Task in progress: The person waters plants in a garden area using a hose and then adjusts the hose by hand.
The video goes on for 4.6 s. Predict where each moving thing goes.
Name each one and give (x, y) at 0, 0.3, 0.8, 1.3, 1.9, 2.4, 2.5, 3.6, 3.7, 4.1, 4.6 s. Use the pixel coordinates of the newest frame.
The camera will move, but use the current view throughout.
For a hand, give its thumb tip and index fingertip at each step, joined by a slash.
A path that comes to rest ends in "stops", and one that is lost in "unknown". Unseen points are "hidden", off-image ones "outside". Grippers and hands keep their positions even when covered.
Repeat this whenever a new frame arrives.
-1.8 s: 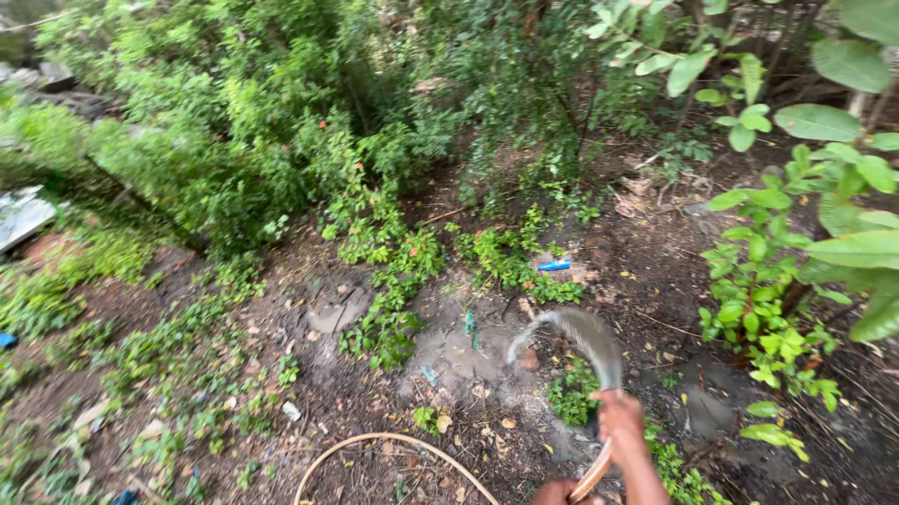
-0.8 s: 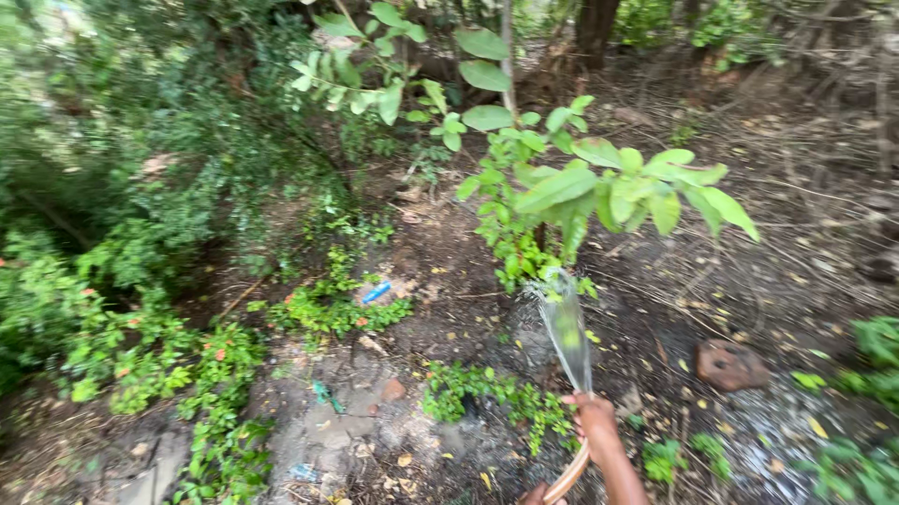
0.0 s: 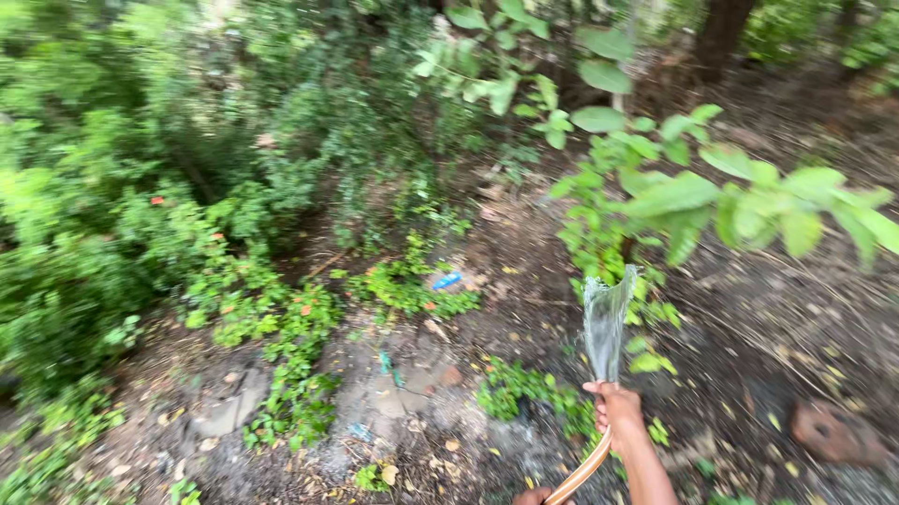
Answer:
tan garden hose: (584, 470) (533, 382) (450, 350) (409, 353) (427, 332) (446, 322) (449, 320) (457, 315) (456, 318) stops
left hand: (576, 491)/(563, 496) (532, 426)/(525, 440) (448, 385)/(451, 412) (405, 389)/(411, 414) (414, 360)/(420, 380) (435, 351)/(443, 367) (438, 349)/(444, 369) (452, 335)/(458, 358) (450, 337)/(456, 359) (449, 342)/(457, 359) (452, 344)/(460, 365)
right hand: (601, 385)/(587, 388) (532, 298)/(522, 303) (434, 270)/(426, 279) (400, 275)/(394, 283) (424, 256)/(428, 268) (436, 253)/(443, 260) (438, 253)/(446, 259) (452, 248)/(458, 255) (451, 252)/(457, 261) (442, 258)/(451, 265) (447, 260)/(454, 268)

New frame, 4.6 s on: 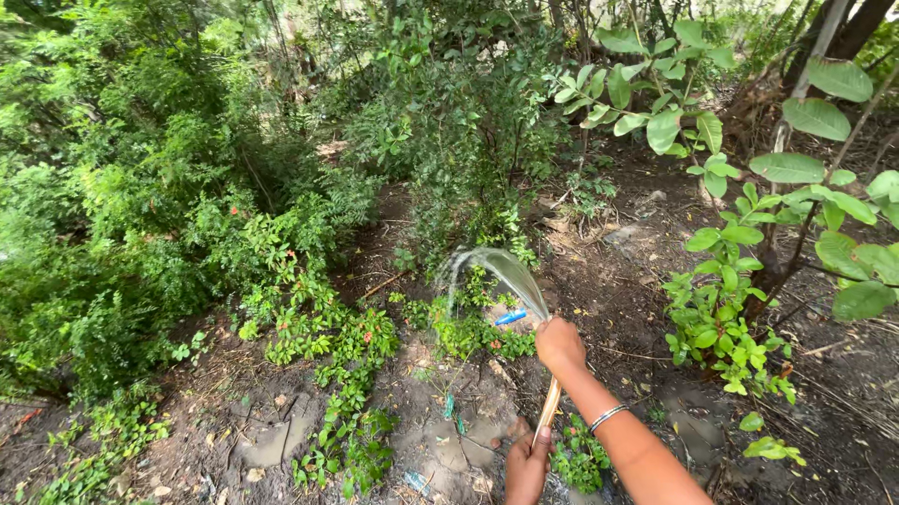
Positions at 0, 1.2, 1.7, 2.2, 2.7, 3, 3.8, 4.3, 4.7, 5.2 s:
tan garden hose: (551, 401) (565, 414) (565, 414) (573, 418) (571, 421) (570, 424) (587, 449) (586, 441) (573, 424) (576, 449)
left hand: (545, 428)/(551, 453) (561, 438)/(569, 447) (560, 438)/(570, 449) (566, 442)/(568, 458) (564, 446)/(571, 454) (563, 449)/(570, 463) (579, 476)/(582, 493) (579, 466)/(582, 479) (570, 450)/(571, 465) (572, 471)/(573, 485)
right hand: (543, 322)/(548, 331) (561, 334)/(567, 343) (561, 339)/(567, 347) (572, 342)/(578, 351) (567, 347)/(574, 356) (571, 346)/(576, 353) (586, 377)/(591, 383) (585, 367)/(590, 374) (575, 345)/(580, 352) (576, 375)/(582, 382)

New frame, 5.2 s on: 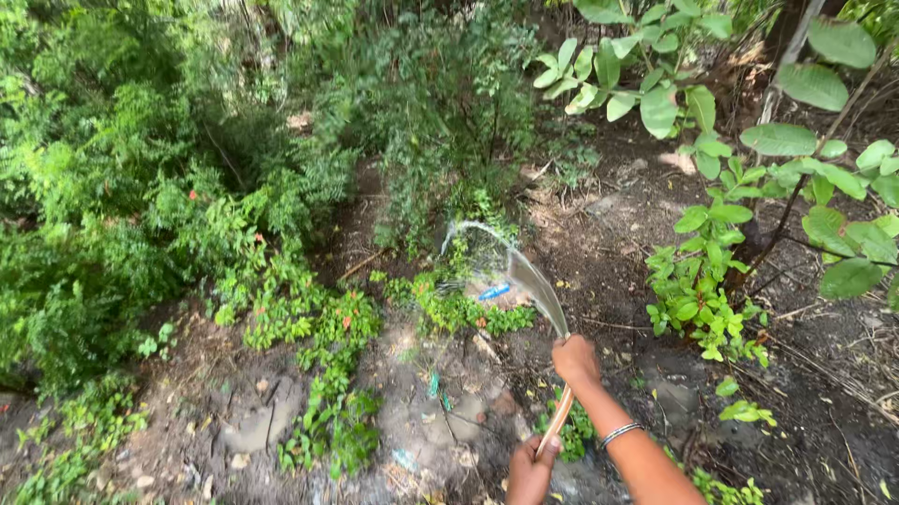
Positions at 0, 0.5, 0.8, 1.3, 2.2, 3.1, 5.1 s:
tan garden hose: (560, 414) (565, 423) (570, 452) outside outside outside outside
left hand: (556, 436)/(558, 449) (562, 453)/(558, 461) (573, 484)/(569, 492) outside outside outside outside
right hand: (560, 341)/(566, 347) (558, 356)/(564, 363) (555, 377)/(562, 383) (543, 436)/(547, 435) (384, 448)/(394, 457) outside (22, 437)/(33, 450)

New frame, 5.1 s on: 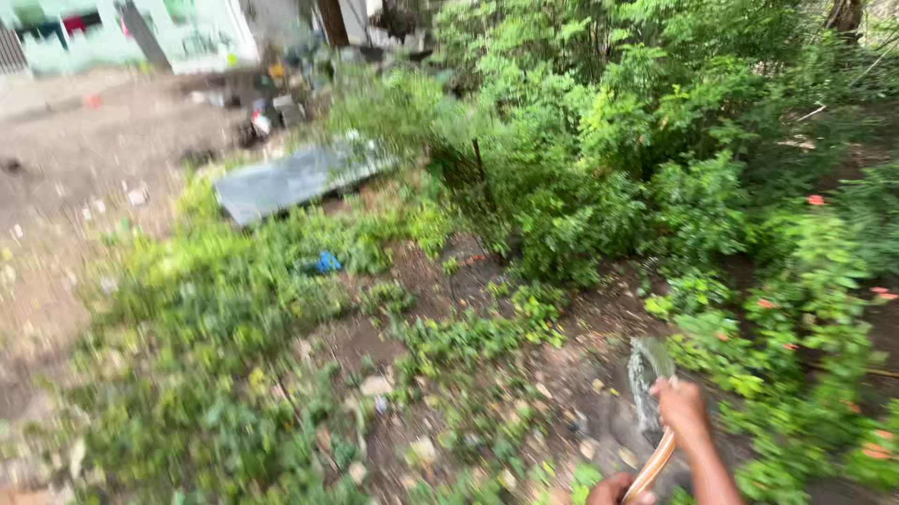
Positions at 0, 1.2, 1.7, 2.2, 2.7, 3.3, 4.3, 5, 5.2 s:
tan garden hose: (653, 464) (490, 216) (480, 196) (476, 190) (477, 191) (487, 209) (495, 218) stops
left hand: (643, 480)/(639, 469) (487, 226)/(490, 229) (475, 198)/(480, 203) (472, 190)/(479, 194) (475, 189)/(481, 197) (488, 210)/(494, 215) (497, 216)/(502, 219) stops
right hand: (656, 378)/(650, 394) (496, 172)/(500, 180) (484, 157)/(487, 166) (482, 156)/(487, 164) (480, 159)/(485, 168) (487, 180)/(490, 187) (499, 186)/(503, 193) (505, 199)/(509, 205) (504, 198)/(507, 203)

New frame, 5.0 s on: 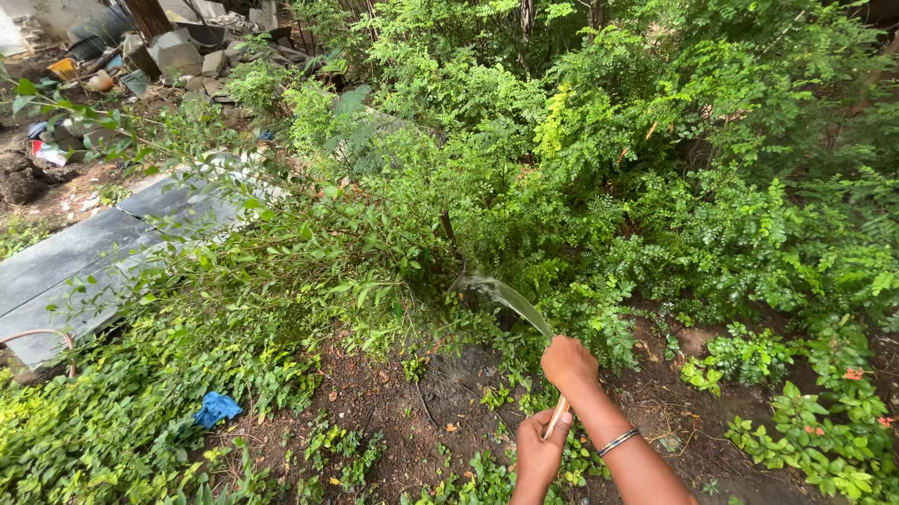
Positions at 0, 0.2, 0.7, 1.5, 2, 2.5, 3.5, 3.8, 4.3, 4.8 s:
tan garden hose: (558, 412) (551, 412) (541, 400) (525, 408) (522, 416) (534, 420) (569, 425) (603, 419) (627, 422) (650, 427)
left hand: (568, 415)/(566, 415) (564, 409)/(564, 415) (554, 396)/(557, 405) (539, 408)/(541, 418) (535, 414)/(538, 423) (545, 425)/(547, 429) (584, 426)/(578, 439) (616, 425)/(612, 425) (675, 427)/(667, 422) (683, 431)/(676, 423)
right hand: (552, 349)/(557, 355) (550, 349)/(552, 353) (545, 339)/(547, 343) (533, 348)/(535, 350) (532, 352)/(534, 356) (541, 359)/(544, 362) (591, 361)/(593, 370) (624, 358)/(625, 366) (639, 365)/(639, 374) (667, 366)/(666, 375)

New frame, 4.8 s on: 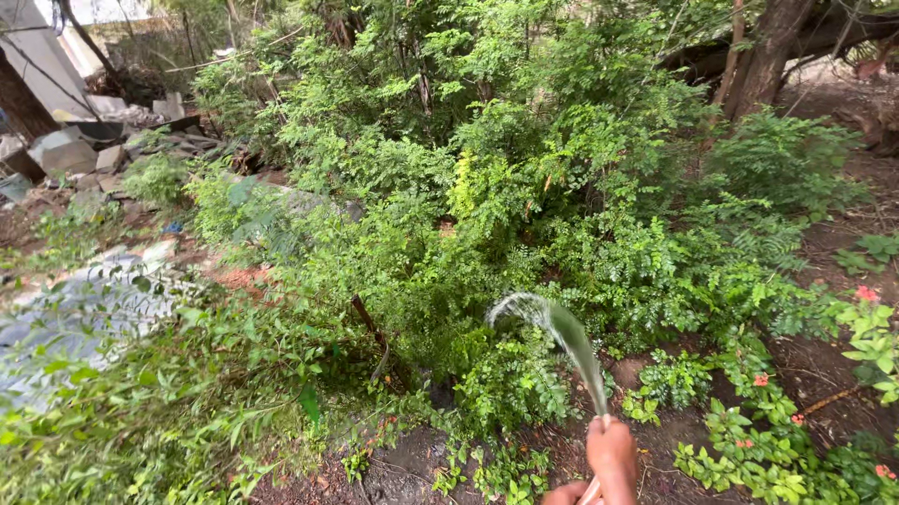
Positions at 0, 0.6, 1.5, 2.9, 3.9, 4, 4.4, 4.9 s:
tan garden hose: (591, 491) (612, 472) (583, 487) (565, 490) outside outside outside outside
left hand: (621, 490)/(616, 480) (627, 485)/(624, 474) (598, 494)/(592, 487) (577, 489)/(570, 472) outside/(605, 500) outside/(606, 502) outside outside
right hand: (595, 417)/(598, 426) (625, 399)/(626, 408) (579, 413)/(582, 418) (555, 418)/(557, 423) (581, 445)/(586, 449) (585, 449)/(589, 450) (594, 455)/(600, 458) (586, 467)/(590, 471)

